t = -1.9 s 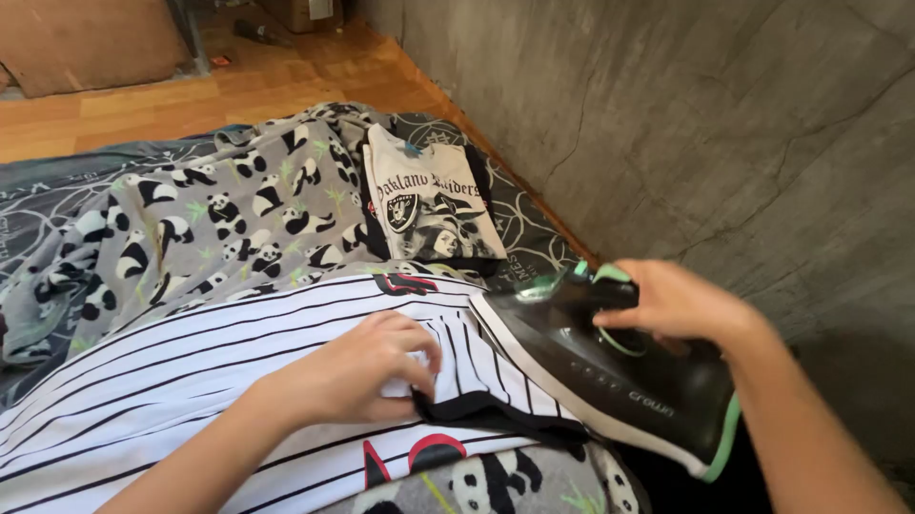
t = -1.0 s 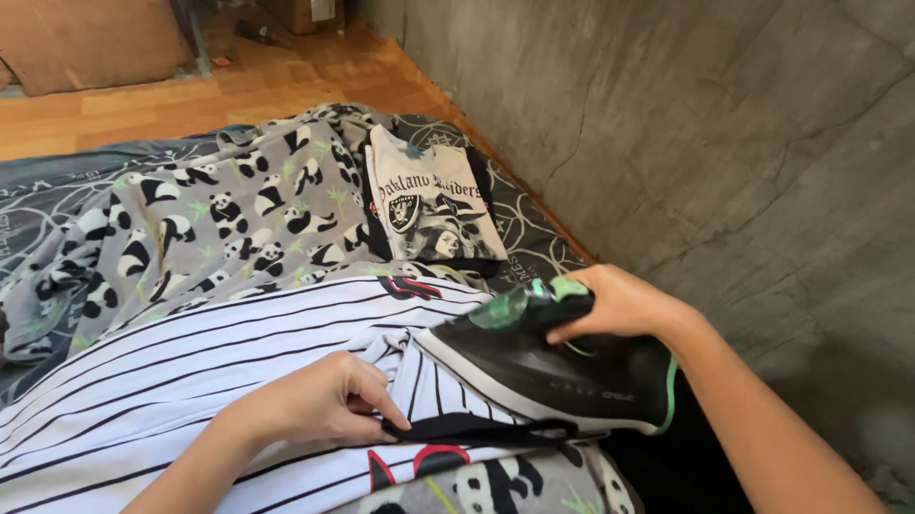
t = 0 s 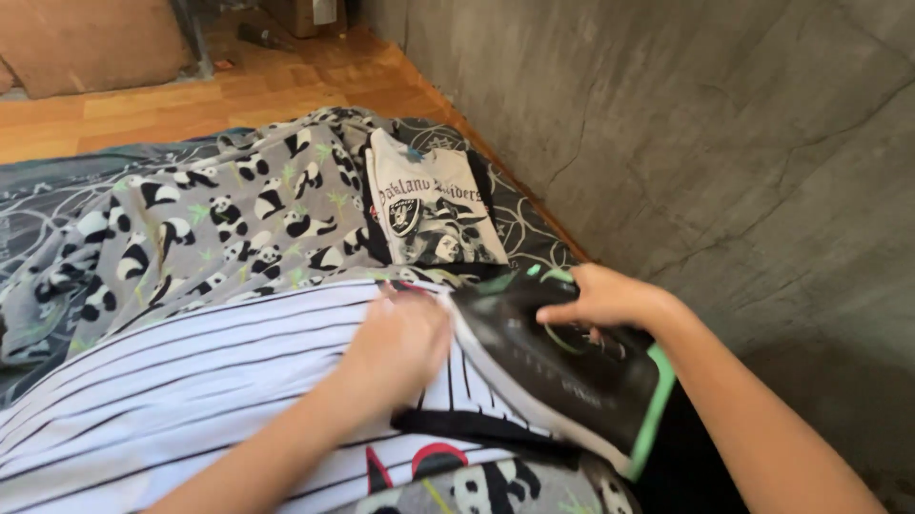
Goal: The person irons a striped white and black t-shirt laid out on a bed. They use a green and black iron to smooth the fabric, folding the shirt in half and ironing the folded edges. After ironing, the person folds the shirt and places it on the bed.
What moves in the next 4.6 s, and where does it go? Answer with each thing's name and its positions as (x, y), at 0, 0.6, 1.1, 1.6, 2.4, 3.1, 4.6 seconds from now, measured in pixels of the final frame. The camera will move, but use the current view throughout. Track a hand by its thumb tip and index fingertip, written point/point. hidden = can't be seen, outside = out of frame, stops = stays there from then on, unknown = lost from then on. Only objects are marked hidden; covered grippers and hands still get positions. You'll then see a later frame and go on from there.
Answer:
green and black iron: (560, 364) (504, 320) (381, 318) (358, 296) (311, 302) (480, 303) (411, 375)
left hand: (449, 337)/(433, 337) (279, 308)/(246, 287) (238, 305)/(228, 307) (227, 308)/(194, 322) (206, 308)/(188, 326) (210, 305)/(187, 321) (208, 307)/(186, 319)
right hand: (545, 316)/(559, 311) (507, 304)/(482, 266) (382, 300)/(367, 263) (337, 276)/(361, 238) (304, 287)/(299, 248) (467, 271)/(478, 249) (388, 355)/(400, 307)

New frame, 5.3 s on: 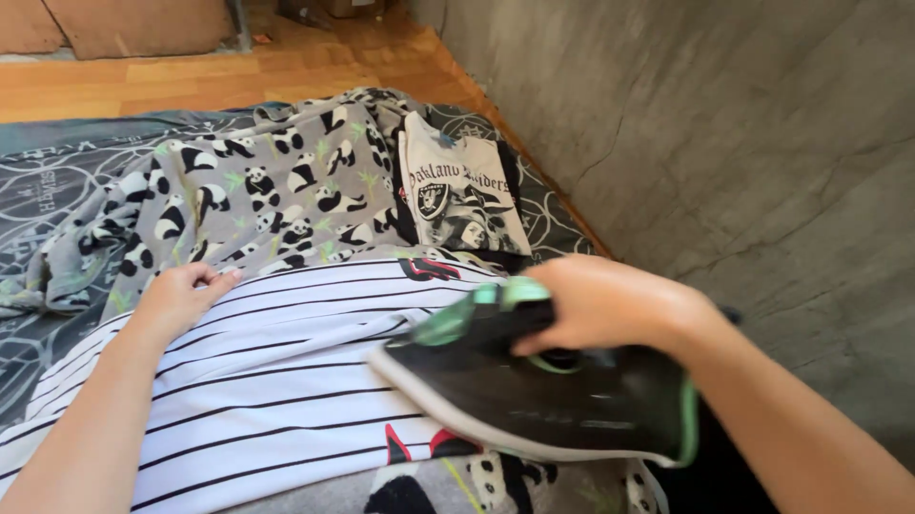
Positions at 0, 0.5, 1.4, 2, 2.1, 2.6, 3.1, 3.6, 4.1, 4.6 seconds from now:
green and black iron: (540, 383) (586, 385) (447, 400) (605, 378) (601, 362) (598, 345) (500, 271) (473, 271) (578, 325) (591, 286)
left hand: (237, 279)/(216, 292) (242, 278)/(220, 291) (235, 280)/(213, 295) (239, 279)/(218, 294) (240, 278)/(216, 297) (238, 279)/(217, 296) (238, 280)/(218, 294) (237, 280)/(217, 295) (210, 283)/(186, 297) (137, 305)/(107, 317)
right hand: (527, 356)/(516, 316) (610, 370)/(595, 335) (427, 379)/(445, 324) (599, 339)/(610, 330) (594, 326)/(606, 319) (598, 315)/(604, 306) (493, 243)/(505, 228) (466, 249)/(484, 238) (567, 288)/(583, 288) (587, 254)/(592, 242)

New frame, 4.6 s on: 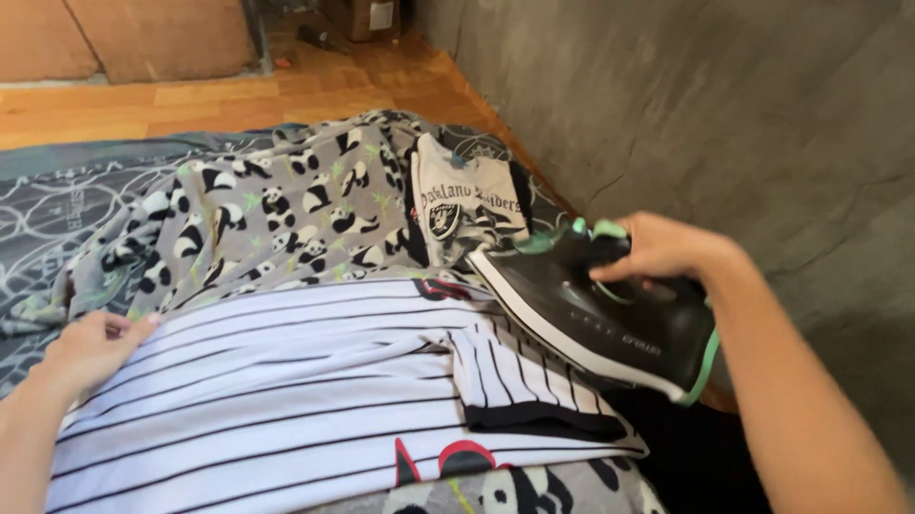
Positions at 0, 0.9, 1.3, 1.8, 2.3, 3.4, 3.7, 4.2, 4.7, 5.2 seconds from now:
green and black iron: (600, 311) (378, 372) (286, 387) (319, 467) (380, 399) (360, 320) (384, 337) (360, 338) (300, 355) (326, 307)
left hand: (154, 322)/(124, 333) (147, 336)/(116, 354) (145, 337)/(123, 360) (153, 338)/(126, 355) (146, 344)/(121, 360) (204, 310)/(200, 311) (201, 312)/(201, 311) (186, 321)/(190, 322) (167, 328)/(166, 333) (190, 330)/(184, 328)
right hand: (596, 279)/(601, 268) (353, 357)/(390, 325) (250, 372)/(286, 327) (280, 448)/(275, 390) (355, 372)/(318, 330) (330, 286)/(365, 273) (349, 310)/(393, 293) (328, 313)/(369, 295) (260, 328)/(299, 313) (305, 294)/(327, 257)

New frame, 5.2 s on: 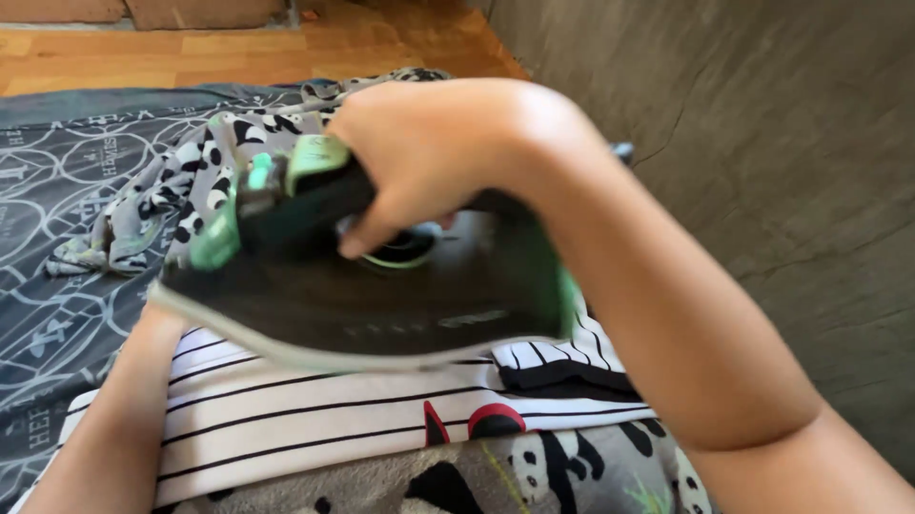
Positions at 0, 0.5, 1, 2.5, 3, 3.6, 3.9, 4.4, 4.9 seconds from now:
green and black iron: (375, 271) (422, 375) (424, 395) (539, 394) (487, 389) (667, 409) (770, 413) (841, 395) (770, 413)
white t-shirt with black stripes: (329, 407) (329, 407) (329, 407) (329, 407) (329, 407) (329, 407) (329, 407) (451, 326) (448, 328)
left hand: (214, 287)/(208, 285) (191, 279)/(190, 283) (201, 273)/(197, 280) (191, 275)/(187, 281) (188, 282)/(187, 288) (190, 268)/(184, 274) (231, 231)/(213, 225) (584, 324)/(595, 272) (558, 299)/(559, 287)
right hand: (356, 256)/(377, 219) (395, 350)/(405, 293) (388, 371)/(428, 334) (531, 378)/(535, 327) (473, 369)/(485, 327) (688, 395)/(672, 369) (763, 391)/(746, 356) (845, 367)/(855, 345) (794, 406)/(770, 363)

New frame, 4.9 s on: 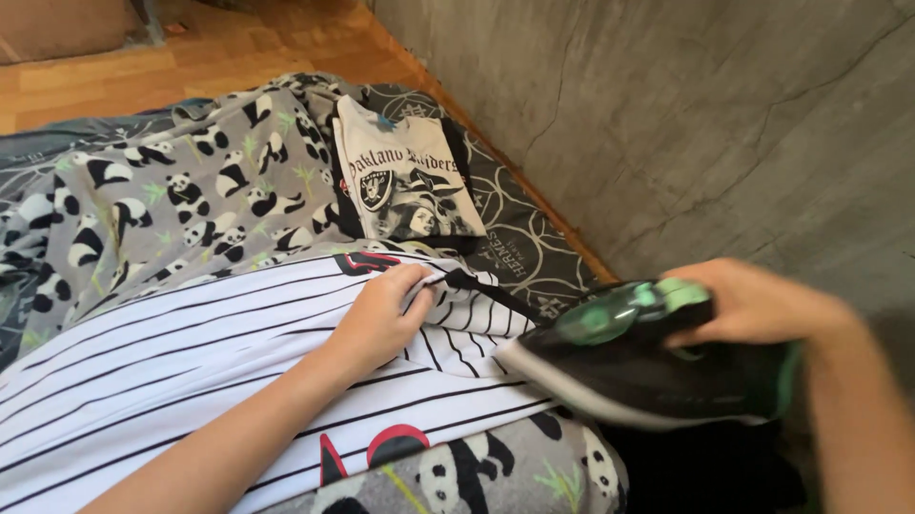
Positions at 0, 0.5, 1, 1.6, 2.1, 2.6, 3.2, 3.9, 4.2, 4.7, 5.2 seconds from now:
green and black iron: (650, 360) (630, 371) (670, 332) (611, 306) (428, 274) (471, 318) (474, 323) (503, 175) (513, 228) (502, 227) (498, 225)
left hand: (433, 292)/(435, 278) (420, 395)/(431, 376) (502, 382)/(507, 329) (477, 412)/(538, 382) (342, 258)/(326, 260) (341, 257)/(319, 261) (334, 257)/(314, 259) (334, 260)/(312, 264) (332, 258)/(309, 265) (321, 254)/(303, 264) (280, 275)/(257, 279)
right hand: (668, 350)/(647, 311) (645, 354)/(635, 327) (683, 306)/(695, 285) (630, 285)/(648, 266) (464, 252)/(472, 234) (511, 279)/(531, 280) (522, 286)/(543, 280) (560, 176)/(563, 146) (538, 253)/(547, 240) (529, 263)/(540, 253) (531, 257)/(552, 241)

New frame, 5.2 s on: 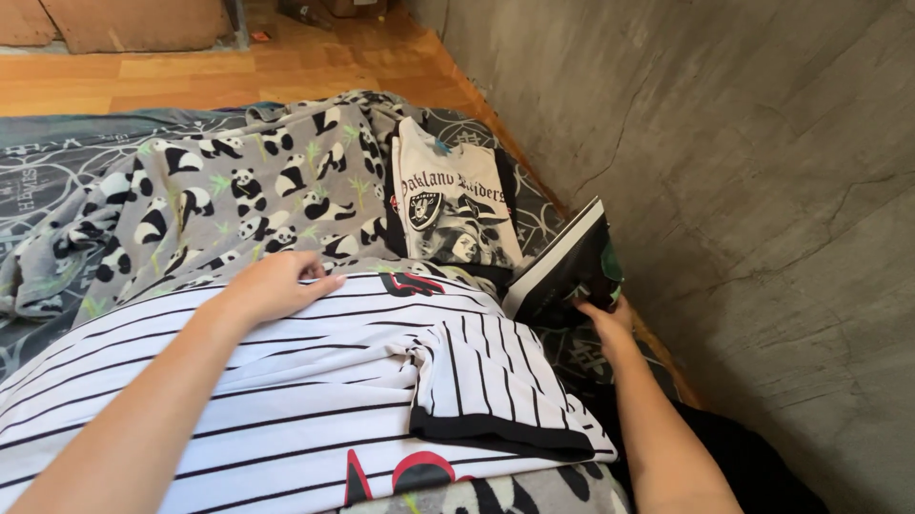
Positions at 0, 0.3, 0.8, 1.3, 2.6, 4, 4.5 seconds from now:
white t-shirt with black stripes: (307, 388) (307, 388) (286, 405) (255, 409) (302, 417) (434, 360) (429, 371)
left hand: (341, 286)/(316, 286) (211, 281)/(194, 286) (23, 381)/(46, 428) outside (254, 391)/(257, 361) (638, 394)/(627, 355) (571, 377)/(572, 350)
right hand: (579, 302)/(601, 288) (570, 343)/(584, 330) (460, 317)/(453, 277) (356, 374)/(342, 323) (332, 293)/(336, 239) (535, 266)/(539, 232) (521, 306)/(535, 269)

